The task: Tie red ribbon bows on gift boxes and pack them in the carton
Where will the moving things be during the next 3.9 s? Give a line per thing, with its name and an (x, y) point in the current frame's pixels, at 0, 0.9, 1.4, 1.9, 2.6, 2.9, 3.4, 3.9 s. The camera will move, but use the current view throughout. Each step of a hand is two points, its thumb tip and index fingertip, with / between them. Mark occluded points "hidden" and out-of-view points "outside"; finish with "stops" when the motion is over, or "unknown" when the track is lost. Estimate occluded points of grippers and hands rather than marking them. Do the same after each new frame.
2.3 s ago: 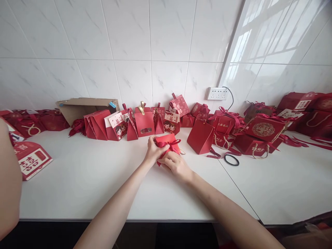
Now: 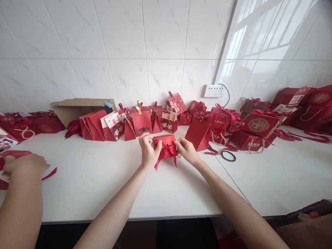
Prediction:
left hand: (159, 140)/(154, 139) (159, 139)/(156, 145) (159, 138)/(157, 145) (160, 138)/(157, 146) (159, 141)/(156, 147) stops

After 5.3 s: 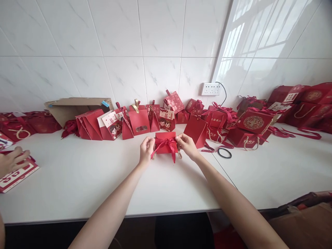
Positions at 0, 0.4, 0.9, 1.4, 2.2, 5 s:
plain red gift box with ribbon bow and rope handles: (166, 144) (166, 144) (166, 144) (167, 144) (171, 138) (163, 148)
left hand: (155, 138)/(153, 146) (155, 137)/(153, 145) (155, 137)/(153, 146) (158, 137)/(157, 143) (155, 138)/(155, 143) (160, 172)/(170, 169)
right hand: (175, 136)/(178, 141) (176, 135)/(178, 141) (181, 132)/(180, 141) (169, 154)/(174, 130) (170, 149)/(179, 127) (160, 163)/(181, 127)

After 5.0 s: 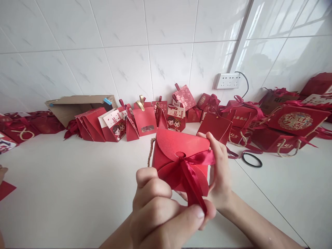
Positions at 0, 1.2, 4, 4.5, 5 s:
red gift box with double-happiness label and ribbon bow: (5, 190) (5, 190) (5, 190) (5, 190) (154, 160)
left hand: (178, 200)/(199, 207) (192, 192)/(194, 214) (189, 167)/(186, 170) (101, 140)/(107, 137) unknown

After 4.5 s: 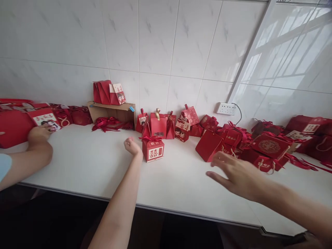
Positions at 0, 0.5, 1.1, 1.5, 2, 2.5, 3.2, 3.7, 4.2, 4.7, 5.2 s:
red gift box with double-happiness label and ribbon bow: (153, 149) (166, 155) (181, 150) (188, 158) (184, 160) (185, 156) (180, 152) (177, 153) stops
right hand: (207, 171)/(210, 168) (171, 156)/(173, 155) (195, 144)/(186, 144) (197, 147)/(193, 151) (194, 144)/(190, 153) (194, 145)/(187, 142) (189, 148)/(189, 153) (189, 147)/(189, 152) (172, 160)/(174, 169) (169, 162)/(174, 172) (169, 164)/(173, 172)

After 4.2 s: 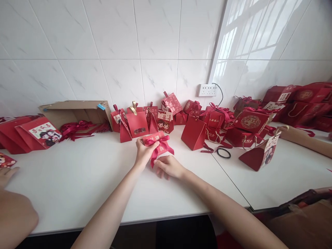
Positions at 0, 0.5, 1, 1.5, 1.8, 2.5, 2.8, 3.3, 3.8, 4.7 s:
right hand: (153, 160)/(157, 169) (149, 164)/(156, 173) (148, 166)/(156, 173) (162, 149)/(166, 160) (168, 143)/(173, 143) (169, 141)/(174, 146) (169, 140)/(174, 145) (170, 139)/(175, 145) (171, 139)/(175, 144) (164, 159)/(172, 130)

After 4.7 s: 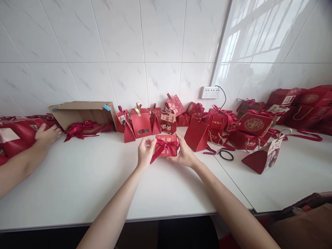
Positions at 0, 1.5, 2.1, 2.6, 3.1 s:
red gift box with double-happiness label and ribbon bow: (166, 147) (171, 145) (191, 167) (239, 213) hidden
left hand: (154, 138)/(152, 142) (161, 144)/(160, 147) (157, 146)/(155, 148) (199, 177)/(196, 152) outside
right hand: (167, 159)/(175, 131) (167, 159)/(184, 130) (207, 157)/(189, 163) (286, 211)/(243, 205) unknown

